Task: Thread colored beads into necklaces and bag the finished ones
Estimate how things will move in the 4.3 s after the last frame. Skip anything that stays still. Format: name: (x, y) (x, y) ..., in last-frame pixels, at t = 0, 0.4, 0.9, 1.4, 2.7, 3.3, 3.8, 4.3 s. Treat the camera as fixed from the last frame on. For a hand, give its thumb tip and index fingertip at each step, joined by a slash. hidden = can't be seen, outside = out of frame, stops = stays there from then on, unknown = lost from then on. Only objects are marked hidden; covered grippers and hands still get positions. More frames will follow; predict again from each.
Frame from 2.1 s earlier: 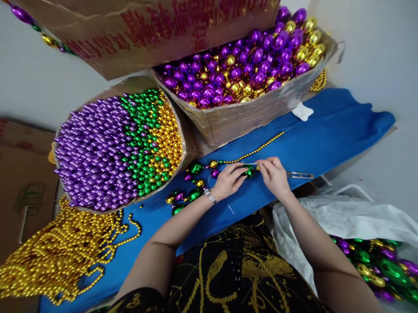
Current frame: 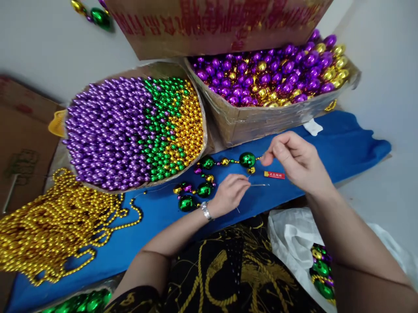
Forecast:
partly strung bead necklace: (208, 176) (199, 175) (199, 175) (199, 174) (193, 183) (187, 182) (189, 187) (189, 187)
long beading needle: (259, 184) (213, 168) (213, 174) (213, 175) (217, 147) (249, 152) (273, 156) (231, 142)
large green bead: (248, 160) (217, 187) (217, 187) (217, 187) (230, 179) (222, 199) (218, 210) (218, 210)
left hand: (246, 187)/(248, 186) (211, 179)/(214, 178) (211, 185)/(213, 182) (212, 185)/(215, 183) (227, 194)/(219, 180) (206, 190)/(209, 187) (203, 174)/(202, 170) (196, 146)/(199, 143)
right hand: (272, 148)/(266, 154) (224, 177)/(221, 175) (220, 178)/(219, 163) (220, 178)/(218, 164) (233, 156)/(238, 161) unknown

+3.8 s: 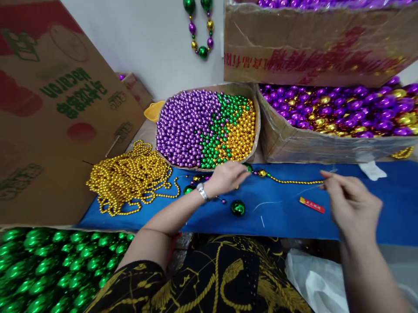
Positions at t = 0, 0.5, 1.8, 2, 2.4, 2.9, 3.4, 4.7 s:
long beading needle: (325, 177) (282, 154) (262, 182) (261, 182) (273, 182) (299, 183) (301, 176) (261, 175)
small gold bead: hidden hidden (250, 168) (250, 167) (273, 176) (299, 188) (304, 186) (267, 182)
large purple oval bead: hidden hidden hidden hidden hidden hidden (316, 111) (251, 159)
left hand: (248, 174)/(245, 171) (244, 151)/(247, 149) (250, 164)/(252, 163) (250, 165)/(252, 163) (272, 163)/(273, 151) (304, 127)/(317, 123) (321, 117)/(317, 109) (257, 164)/(251, 155)
right hand: (326, 179)/(322, 174) (288, 181)/(284, 176) (274, 202)/(269, 196) (275, 202)/(270, 196) (280, 195)/(275, 190) (303, 194)/(298, 191) (307, 194)/(303, 191) (271, 190)/(269, 187)

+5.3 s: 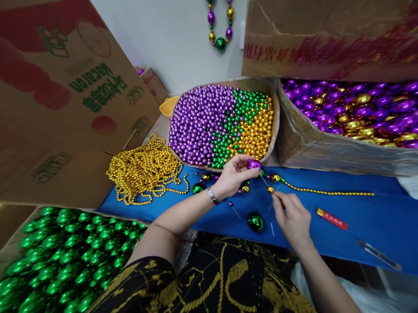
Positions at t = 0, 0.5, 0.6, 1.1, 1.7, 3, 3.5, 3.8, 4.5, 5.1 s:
long beading needle: (265, 181) (274, 174) (273, 177) (299, 169) (260, 183) (303, 182) (306, 180) (311, 181) (296, 174) (270, 181)
small gold bead: (270, 190) (280, 188) (280, 189) (303, 189) (272, 197) hidden hidden hidden (305, 195) (283, 197)
large purple oval bead: (254, 165) (277, 180) (275, 181) (300, 178) (264, 188) (303, 189) (306, 188) (312, 190) (300, 185) (276, 188)
small green bead: hidden hidden hidden (237, 139) (246, 166) (303, 181) (305, 181) (312, 182) (296, 175) (268, 179)
large gold oval bead: hidden hidden hidden hidden hidden hidden hidden hidden (287, 144) (256, 159)
left hand: (260, 171)/(254, 160) (244, 152)/(247, 148) (238, 148)/(240, 149) (234, 139)/(240, 135) (245, 164)/(248, 162) (331, 121)/(333, 113) (344, 132)/(358, 131) (340, 133)/(355, 136) (293, 144)/(296, 135) (257, 155)/(260, 150)
right hand: (276, 198)/(273, 194) (281, 195)/(280, 193) (282, 195)/(280, 193) (299, 196)/(298, 195) (275, 205)/(273, 202) (305, 200)/(303, 198) (310, 200)/(306, 199) (314, 201)/(309, 201) (307, 201)/(305, 201) (287, 204)/(285, 201)

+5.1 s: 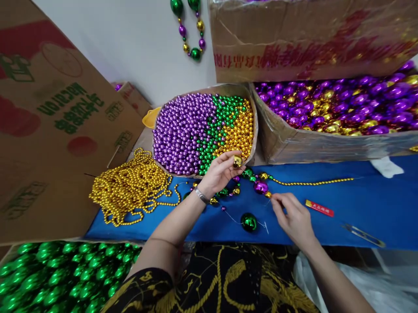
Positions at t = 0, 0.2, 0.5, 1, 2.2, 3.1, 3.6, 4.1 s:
small green bead: (253, 179) (253, 179) (253, 179) (254, 178) (250, 180) (262, 181) stops
large gold oval bead: (237, 162) (235, 161) (233, 162) (227, 160) (243, 173) (257, 174) (255, 173) (254, 172)
left hand: (236, 158)/(241, 153) (238, 163)/(239, 152) (238, 166)/(236, 155) (227, 156)/(230, 151) (244, 174)/(245, 166) (210, 159)/(214, 157) (223, 138)/(224, 137) (231, 140)/(234, 137)
right hand: (273, 201)/(271, 198) (273, 201)/(271, 198) (272, 202)/(269, 199) (273, 201)/(270, 201) (265, 201)/(267, 194) (272, 197)/(274, 191) stops

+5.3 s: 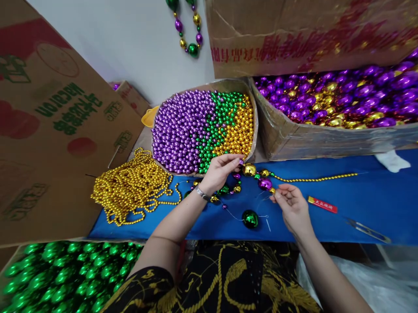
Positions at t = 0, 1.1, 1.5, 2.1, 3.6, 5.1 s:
long beading needle: (257, 177) (269, 190) (270, 187) (268, 178) (262, 167) hidden
small gold bead: (272, 190) hidden hidden hidden (225, 210) (225, 210)
large purple oval bead: (265, 184) (270, 194) hidden hidden (232, 204) (232, 204)
small green bead: (257, 177) hidden hidden hidden (270, 186) hidden
large gold oval bead: (250, 170) (266, 186) (269, 186) (268, 180) (266, 178) hidden
small purple bead: (241, 163) (264, 181) (268, 181) (264, 173) (260, 166) hidden
left hand: (241, 161)/(243, 157) (267, 185)/(266, 178) (271, 184)/(270, 177) (268, 178)/(267, 171) (264, 167)/(261, 165) (256, 200)/(260, 197)
right hand: (275, 193)/(280, 187) (271, 202)/(274, 188) (268, 193)/(267, 189) (268, 185)/(265, 182) (269, 188)/(278, 176) unknown

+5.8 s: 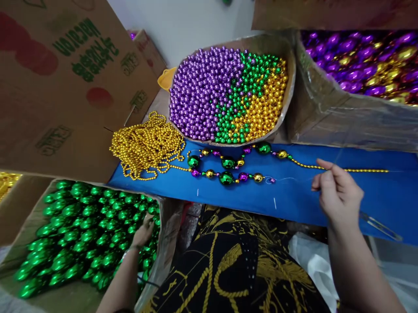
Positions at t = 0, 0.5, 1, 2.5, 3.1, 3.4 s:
long beading needle: (339, 154) (281, 155) (247, 166) (265, 179) (273, 175) (277, 176)
large green bead: hidden hidden (170, 173) (251, 165) (263, 160) (268, 161)
left hand: (156, 222)/(153, 218) (161, 218)/(158, 217) (155, 170)/(165, 163) (247, 165)/(255, 154) (261, 160)/(266, 150) (268, 162)/(274, 151)
right hand: (323, 174)/(317, 161) (285, 182)/(278, 169) (261, 193)/(256, 185) (276, 192)/(268, 184) (283, 188)/(277, 180) (288, 189)/(282, 181)

